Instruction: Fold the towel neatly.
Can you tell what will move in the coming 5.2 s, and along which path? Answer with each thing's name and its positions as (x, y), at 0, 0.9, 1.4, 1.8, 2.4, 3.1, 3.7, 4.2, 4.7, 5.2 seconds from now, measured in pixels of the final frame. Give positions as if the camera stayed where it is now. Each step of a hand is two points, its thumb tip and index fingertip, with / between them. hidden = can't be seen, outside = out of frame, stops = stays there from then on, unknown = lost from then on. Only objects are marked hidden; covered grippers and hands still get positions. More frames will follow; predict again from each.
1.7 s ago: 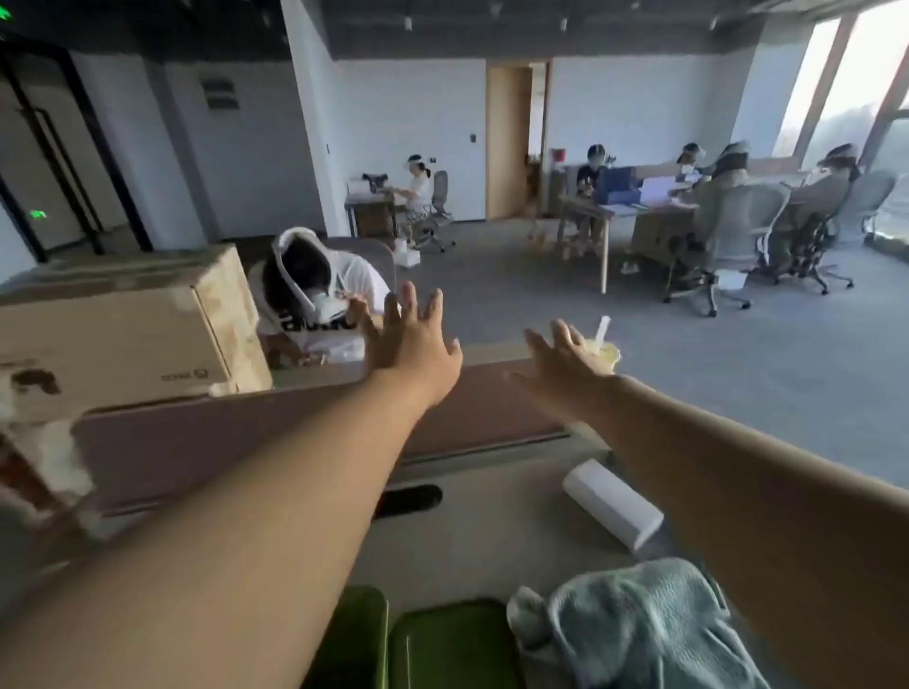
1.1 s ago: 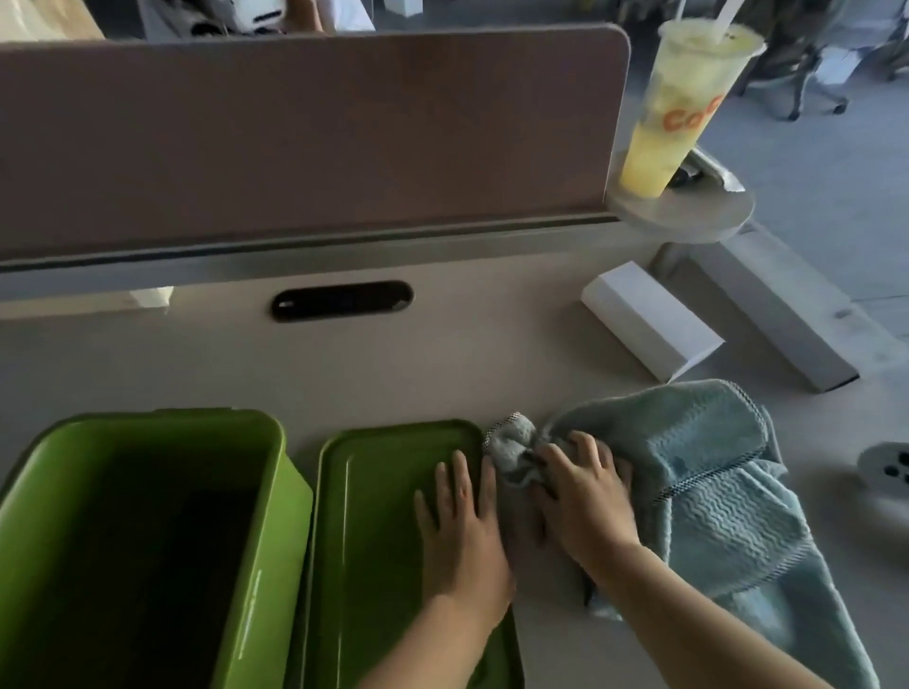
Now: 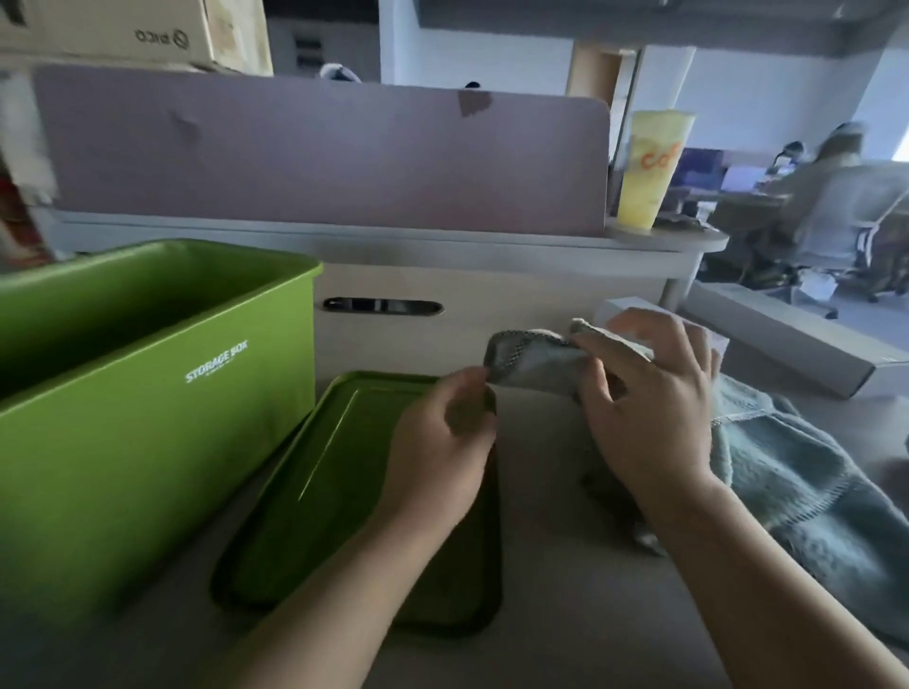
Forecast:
gray-green towel with checkered trim: (547, 362) (479, 358) (458, 408) (465, 472) (485, 402) (484, 443) (492, 511) (490, 502) (503, 481) (529, 458)
left hand: (500, 411)/(508, 365) (422, 340)/(438, 328) (378, 334)/(432, 340) (421, 349)/(450, 361) (458, 357)/(496, 392) (441, 373)/(473, 345) (486, 414)/(485, 392) (398, 330)/(436, 369) (345, 334)/(423, 356) (376, 375)/(424, 375)
right hand: (596, 351)/(578, 331) (565, 423)/(574, 373) (593, 377)/(594, 308) (477, 407)/(470, 412) (439, 442)/(423, 436) (504, 382)/(505, 401) (477, 423)/(518, 459) (533, 416)/(497, 443) (606, 359)/(567, 369) (657, 319)/(621, 326)

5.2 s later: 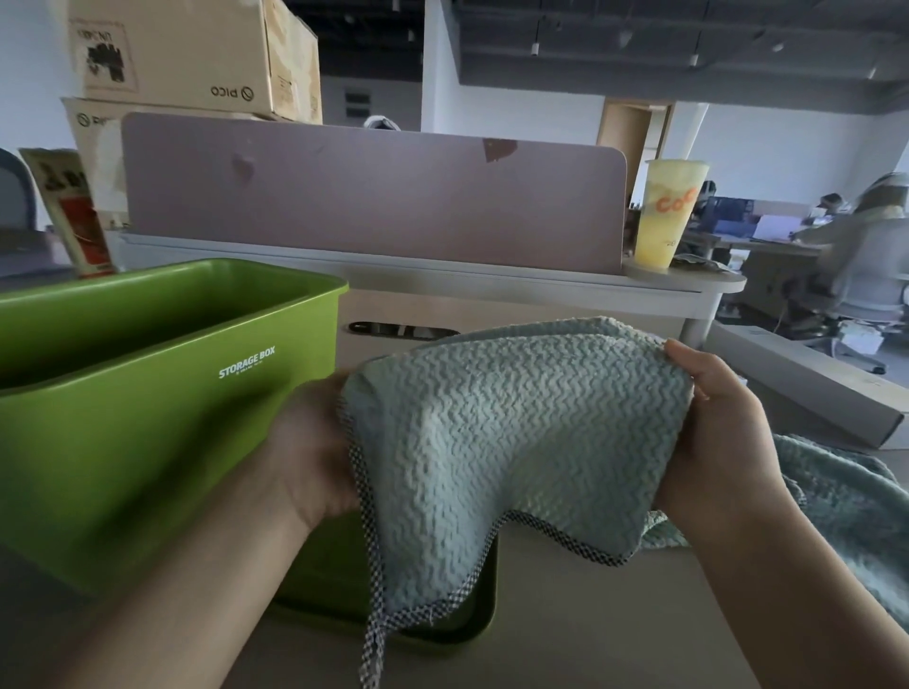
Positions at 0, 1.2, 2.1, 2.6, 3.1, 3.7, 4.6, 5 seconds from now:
gray-green towel with checkered trim: (504, 440) (499, 400) (484, 463) (493, 524) (538, 504) (497, 527) (504, 529) (515, 521)
left hand: (388, 384)/(431, 386) (357, 329)/(343, 288) (366, 334)/(357, 331) (478, 436)/(500, 393) (469, 424)/(475, 377) (478, 405)/(465, 349) (468, 375)/(471, 384) (483, 385)/(513, 421)
right hand: (655, 344)/(618, 349) (648, 356)/(647, 326) (608, 440)/(602, 451) (487, 473)/(476, 409) (531, 414)/(552, 436) (528, 409)/(525, 397) (551, 386)/(567, 381) (573, 375)/(579, 370)

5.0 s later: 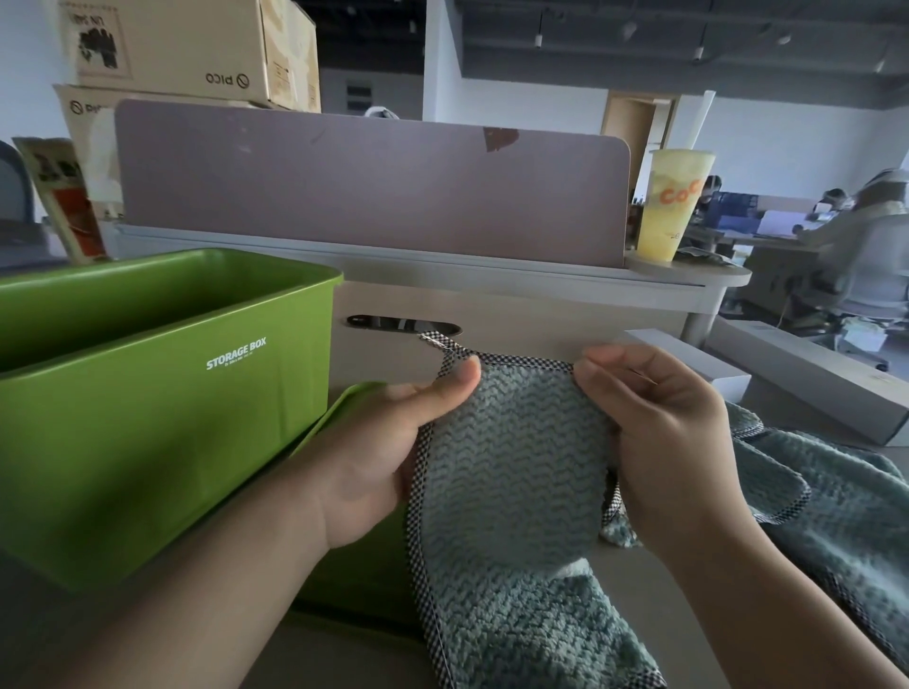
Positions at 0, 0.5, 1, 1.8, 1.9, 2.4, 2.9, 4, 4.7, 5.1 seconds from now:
gray-green towel with checkered trim: (511, 519) (522, 520) (537, 521) (497, 508) (497, 500) (495, 461) (451, 430) (514, 467) (517, 455) (494, 440)
left hand: (480, 378)/(510, 416) (467, 380)/(505, 400) (496, 418)/(524, 438) (440, 368)/(478, 394) (431, 358)/(467, 382) (408, 341)/(444, 351) (362, 333)/(401, 342) (468, 389)/(489, 386) (488, 392)/(466, 336) (457, 362)/(448, 327)
right hand: (574, 368)/(579, 363) (552, 377)/(529, 400) (576, 364)/(551, 386) (538, 393)/(500, 425) (527, 414)/(507, 427) (545, 390)/(521, 410) (518, 414)/(495, 444) (546, 398)/(527, 392) (569, 387)/(555, 345) (562, 383)/(551, 357)

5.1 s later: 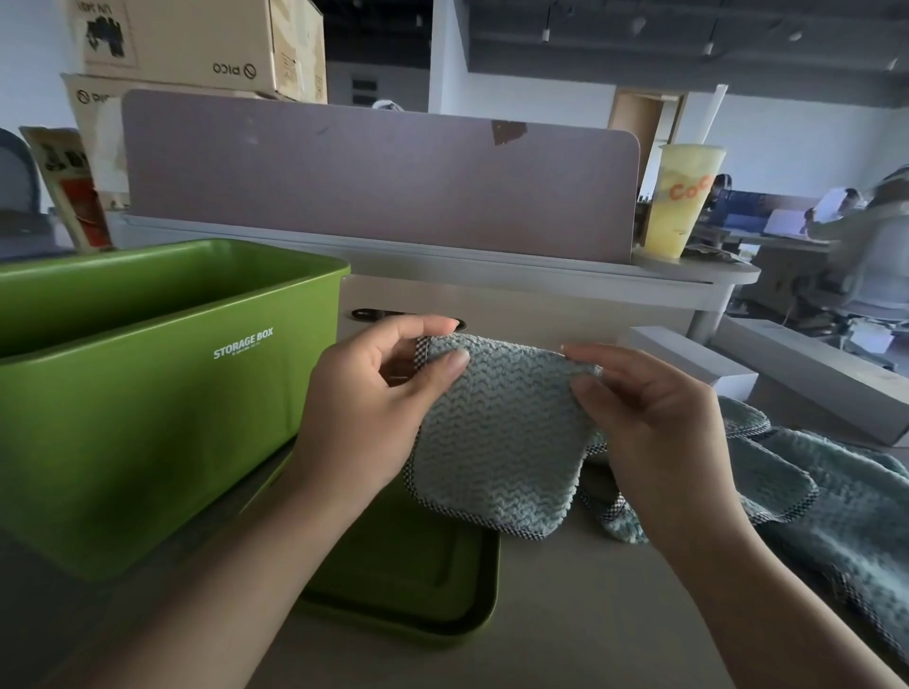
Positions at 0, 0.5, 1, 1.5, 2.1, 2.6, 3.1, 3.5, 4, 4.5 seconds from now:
gray-green towel with checkered trim: (501, 433) (506, 419) (522, 436) (549, 438) (498, 406) (446, 390) (403, 461) (402, 482) (392, 492) (392, 492)
left hand: (465, 354)/(457, 319) (462, 363)/(450, 312) (471, 342)/(466, 336) (540, 466)/(545, 437) (482, 459)/(487, 409) (425, 384)/(420, 369) (382, 447)/(365, 390) (369, 404)/(378, 381) (381, 447)/(389, 409) (375, 448)/(387, 414)
right hand: (570, 377)/(560, 350) (561, 383)/(568, 327) (572, 364)/(572, 375) (595, 361)/(572, 380) (525, 427)/(516, 414) (469, 410)/(467, 405) (427, 460)/(459, 431) (452, 417)/(468, 409) (401, 450)/(407, 416) (407, 453)/(428, 417)

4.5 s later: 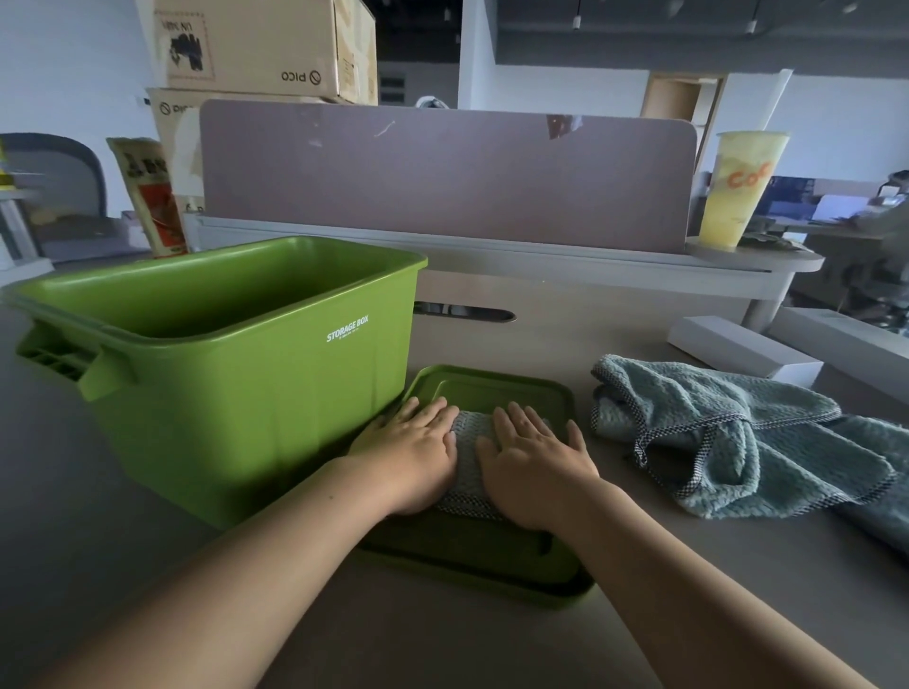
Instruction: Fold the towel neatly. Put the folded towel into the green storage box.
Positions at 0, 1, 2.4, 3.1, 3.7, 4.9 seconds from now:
gray-green towel with checkered trim: (710, 396) (710, 396) (723, 373) (617, 402) (602, 406) (644, 402)
left hand: (451, 427)/(457, 397) (542, 397)/(551, 364) (580, 347)/(655, 389) (586, 340)/(635, 354) (568, 316)/(648, 354) (563, 312)/(611, 315)
right hand: (482, 432)/(496, 400) (672, 429)/(649, 391) (693, 391)/(677, 396) (742, 373)/(722, 394) (676, 369)/(622, 396) (756, 366)/(715, 357)

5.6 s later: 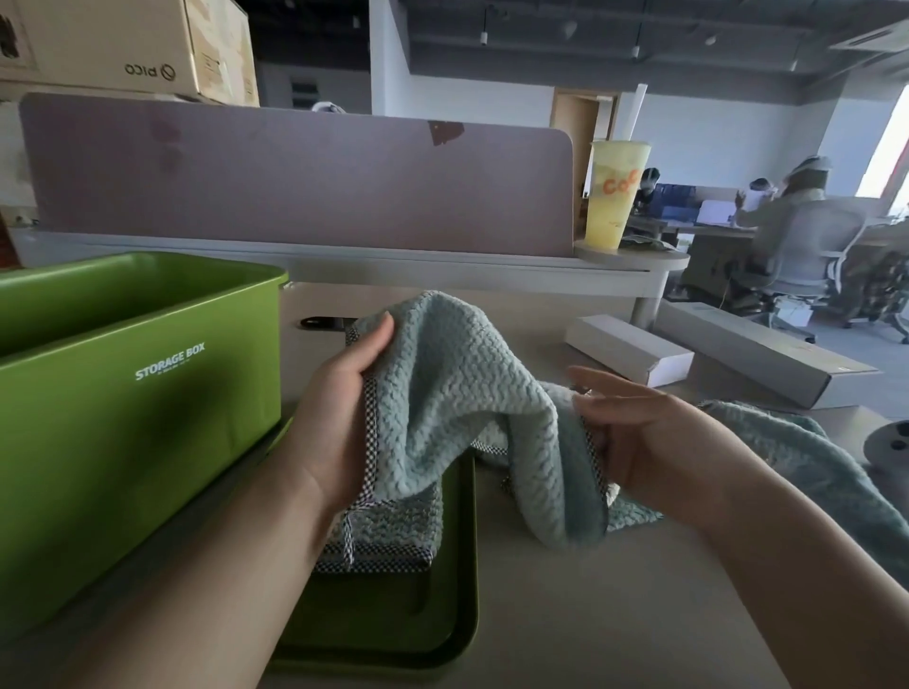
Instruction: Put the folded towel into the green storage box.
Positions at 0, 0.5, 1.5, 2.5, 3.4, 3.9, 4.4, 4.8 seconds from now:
gray-green towel with checkered trim: (476, 398) (512, 396) (510, 381) (514, 515) (506, 535) (504, 535) (503, 529) (508, 508)
left hand: (408, 319)/(460, 347) (387, 316)/(366, 315) (377, 325)/(367, 308) (504, 404)/(492, 412) (476, 411)/(476, 358) (523, 397)/(493, 379) (478, 373)/(480, 383) (479, 352)/(486, 355)
right hand: (567, 413)/(552, 382) (655, 348)/(642, 315) (664, 345)/(651, 340) (500, 462)/(533, 467) (544, 396)/(534, 368) (531, 404)/(530, 404) (549, 392)/(546, 397) (578, 362)/(573, 353)

